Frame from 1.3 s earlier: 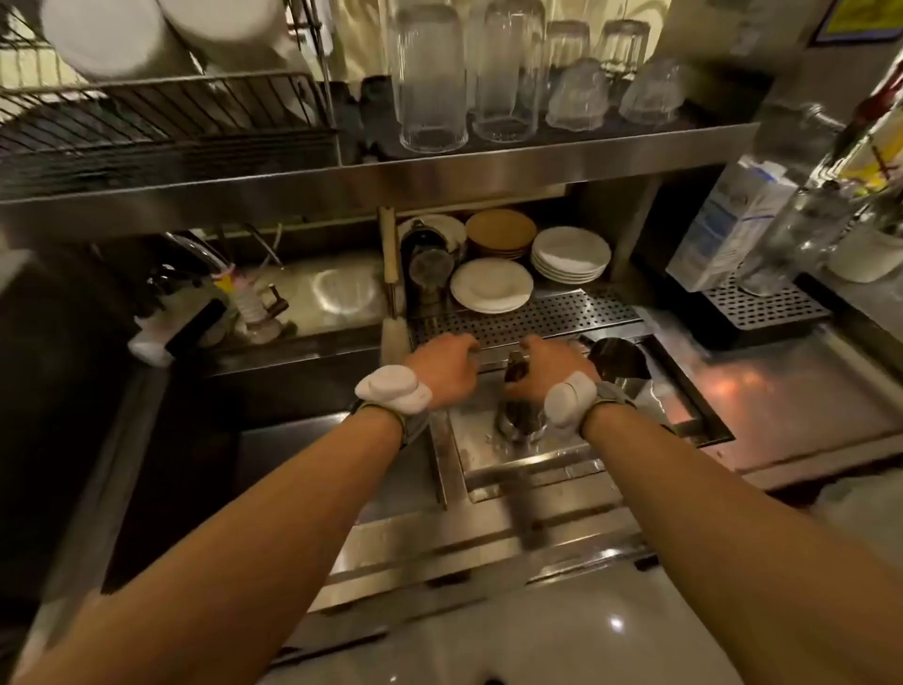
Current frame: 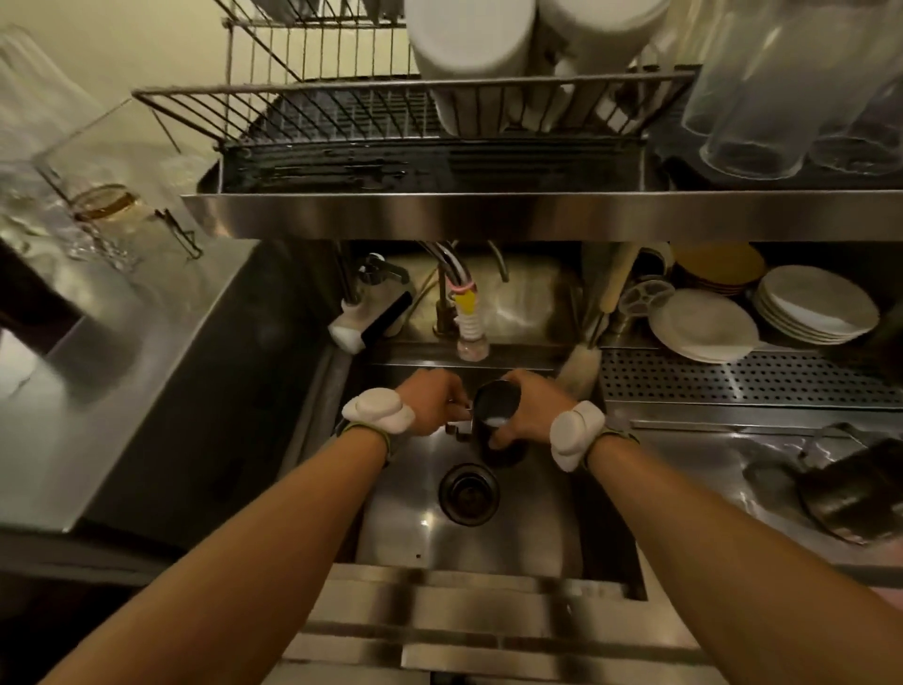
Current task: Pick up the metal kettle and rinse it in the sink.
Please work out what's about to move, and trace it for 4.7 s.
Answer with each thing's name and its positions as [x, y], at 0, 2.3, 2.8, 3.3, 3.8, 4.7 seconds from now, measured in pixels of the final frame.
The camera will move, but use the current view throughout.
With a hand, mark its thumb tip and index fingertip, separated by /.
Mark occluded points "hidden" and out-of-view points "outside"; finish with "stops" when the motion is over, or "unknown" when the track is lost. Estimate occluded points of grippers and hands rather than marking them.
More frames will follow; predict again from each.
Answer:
small steel kettle with handle: [497, 418] [476, 374] [472, 379] [471, 371] [466, 362] [473, 360]
left hand: [466, 412]/[460, 406] [402, 279]/[394, 268] [397, 359]/[404, 360] [403, 364]/[408, 365] [391, 360]/[396, 363] [380, 339]/[392, 342]
right hand: [488, 445]/[495, 394] [462, 391]/[470, 340] [456, 392]/[467, 347] [458, 384]/[467, 342] [452, 368]/[462, 330] [452, 367]/[461, 330]

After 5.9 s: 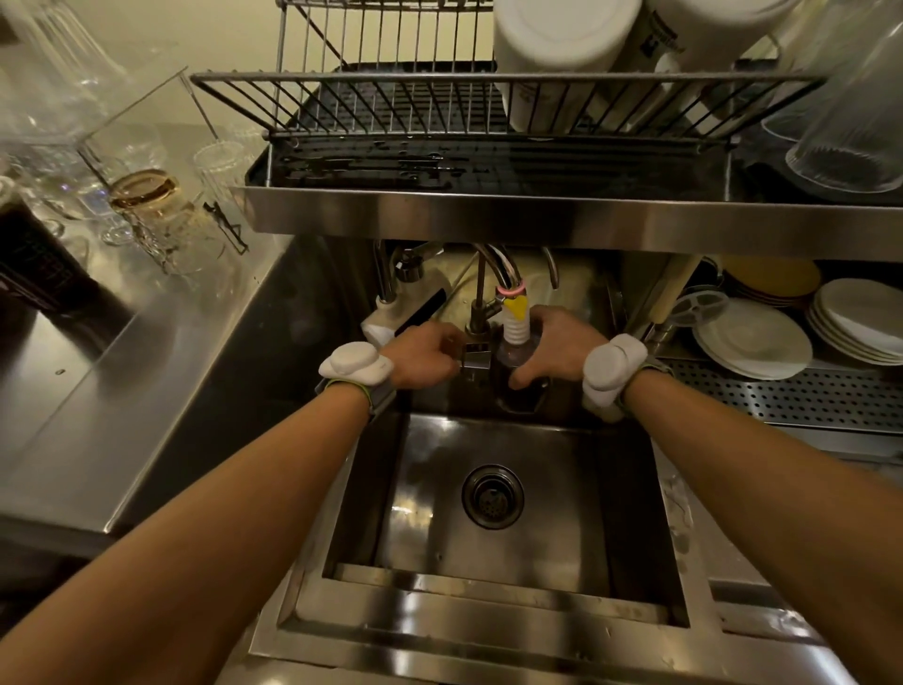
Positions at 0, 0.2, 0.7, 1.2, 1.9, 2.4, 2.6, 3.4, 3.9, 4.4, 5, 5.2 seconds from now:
small steel kettle with handle: [518, 376] [511, 375] [500, 394] [475, 396] [453, 388] [510, 394] [508, 387] [514, 367] [515, 367] [524, 369] [512, 380] [504, 402]
left hand: [450, 368]/[466, 341] [467, 365]/[471, 366] [486, 365]/[477, 386] [476, 367]/[456, 383] [476, 359]/[454, 365] [475, 375]/[482, 386] [472, 352]/[480, 374] [444, 318]/[439, 349] [440, 321]/[439, 350] [432, 325]/[434, 354] [478, 343]/[481, 372] [487, 375]/[482, 397]
right hand: [506, 383]/[508, 331] [501, 385]/[504, 329] [513, 418]/[524, 351] [523, 425]/[533, 351] [534, 419]/[535, 360] [500, 408]/[502, 366] [498, 399]/[507, 351] [501, 382]/[507, 330] [502, 381]/[509, 325] [505, 387]/[511, 329] [504, 397]/[513, 340] [509, 421]/[517, 358]

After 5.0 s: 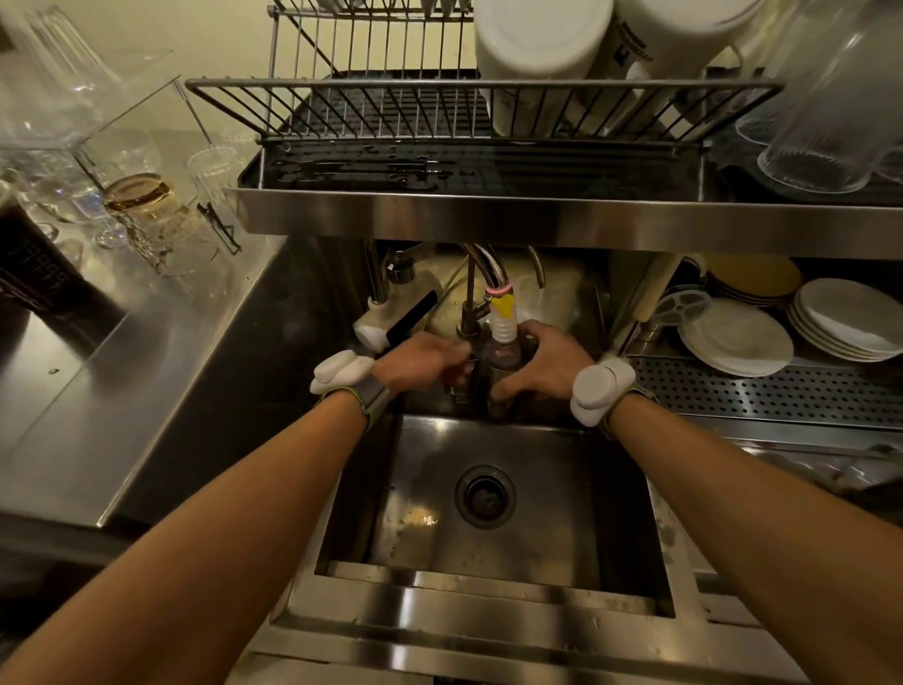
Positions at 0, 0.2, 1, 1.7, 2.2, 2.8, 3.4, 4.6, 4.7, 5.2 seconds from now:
small steel kettle with handle: [501, 377] [493, 399] [439, 399] [497, 383] [504, 368] [500, 352] [499, 367] [488, 380] [474, 380] [445, 387]
left hand: [467, 341]/[471, 369] [477, 373]/[472, 394] [461, 374]/[445, 375] [469, 358]/[469, 383] [452, 307]/[448, 339] [451, 305]/[446, 333] [438, 306]/[436, 334] [478, 361]/[471, 377] [473, 359]/[463, 377] [466, 364]/[449, 358]
right hand: [493, 394]/[501, 338] [498, 417]/[506, 357] [514, 417]/[517, 368] [490, 407]/[497, 352] [486, 374]/[498, 325] [487, 368]/[495, 322] [486, 374]/[486, 329] [498, 408]/[499, 350] [502, 413]/[497, 365] [494, 405]/[509, 376]

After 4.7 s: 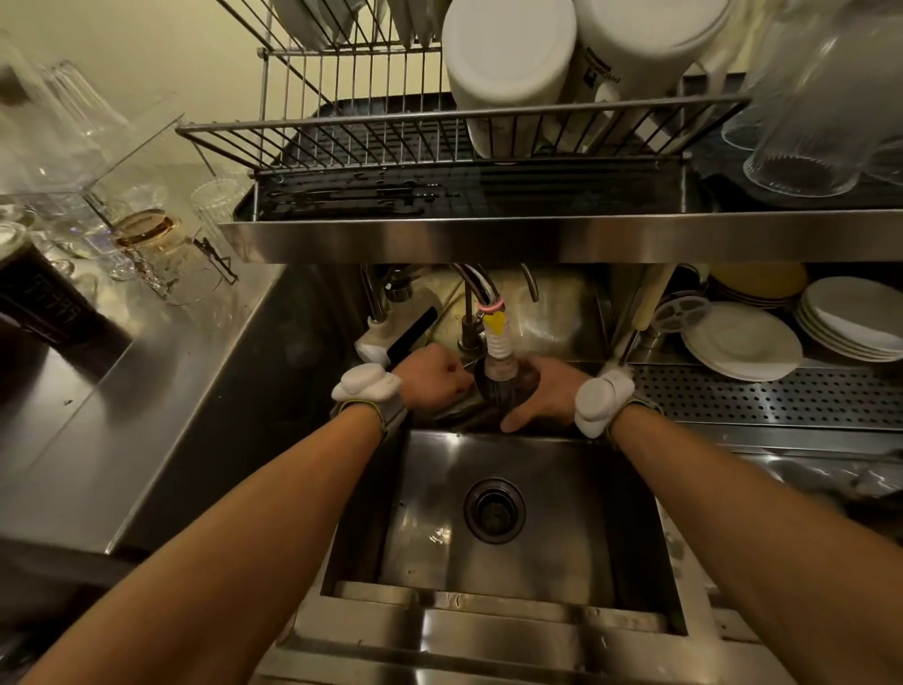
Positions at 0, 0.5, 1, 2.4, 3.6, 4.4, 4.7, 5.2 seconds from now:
small steel kettle with handle: [473, 395] [444, 404] [437, 391] [507, 412] [463, 410] [505, 422] [515, 434] [495, 430]
left hand: [471, 375]/[461, 393] [463, 380]/[447, 374] [449, 376]/[438, 367] [432, 382]/[438, 405] [477, 384]/[470, 378] [469, 389]/[476, 419] [442, 386]/[453, 425] [431, 383]/[442, 420]
right hand: [501, 428]/[495, 380] [492, 421]/[507, 390] [501, 422]/[507, 384] [489, 432]/[512, 386] [515, 443]/[535, 399] [486, 426]/[513, 395] [483, 431]/[514, 409] [462, 428]/[502, 398]

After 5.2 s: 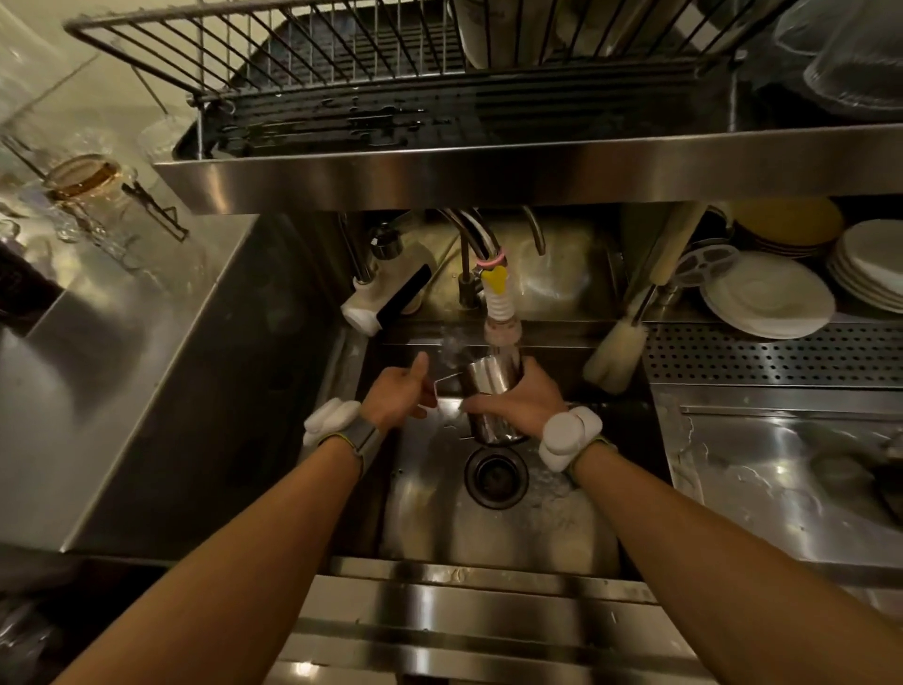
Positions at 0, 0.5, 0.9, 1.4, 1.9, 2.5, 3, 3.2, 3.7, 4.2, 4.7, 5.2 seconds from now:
small steel kettle with handle: [497, 398] [508, 353] [496, 378] [495, 372] [480, 386] [497, 392] [492, 378] [489, 376] [510, 369] [499, 375] [508, 363] [512, 372]
left hand: [426, 349]/[440, 389] [424, 344]/[440, 382] [427, 341]/[444, 376] [448, 347]/[463, 365] [482, 373]/[490, 387] [464, 379]/[469, 390] [462, 370]/[458, 381] [493, 380]/[470, 364] [435, 364]/[447, 377] stops
right hand: [461, 398]/[504, 363] [476, 342]/[533, 332] [477, 348]/[489, 363] [519, 332]/[506, 354] [512, 355]/[499, 374] [509, 361]/[490, 370] [517, 354]/[512, 365] [537, 346]/[529, 363] [555, 335]/[553, 356] [551, 337]/[540, 354] [556, 328]/[540, 349] [556, 334]/[551, 356]

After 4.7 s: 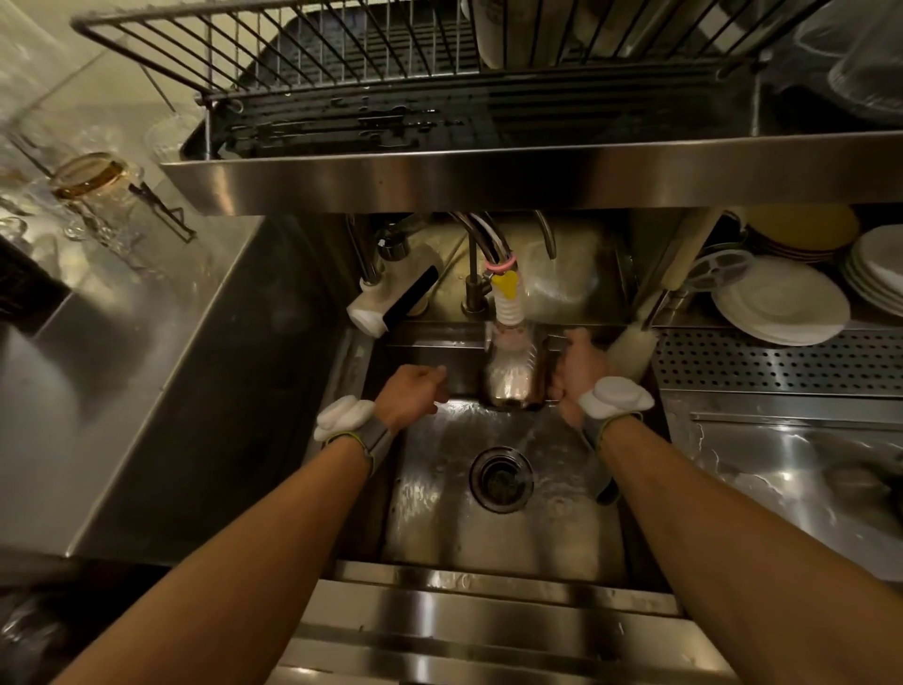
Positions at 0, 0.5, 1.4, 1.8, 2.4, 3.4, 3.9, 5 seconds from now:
small steel kettle with handle: [515, 367] [519, 377] [500, 387] [514, 383] [503, 389] [506, 380] [522, 378] [507, 384]
left hand: [441, 363]/[449, 382] [440, 362]/[447, 383] [473, 376]/[491, 377] [455, 364]/[464, 373] [487, 348]/[490, 370] [453, 350]/[450, 395] [453, 369]/[444, 406] [447, 303]/[425, 266]
right hand: [565, 332]/[548, 353] [564, 338]/[559, 361] [483, 396]/[497, 376] [490, 400]/[520, 364] [493, 359]/[492, 366] [482, 406]/[511, 348] [493, 397]/[522, 337] [487, 407]/[514, 345]

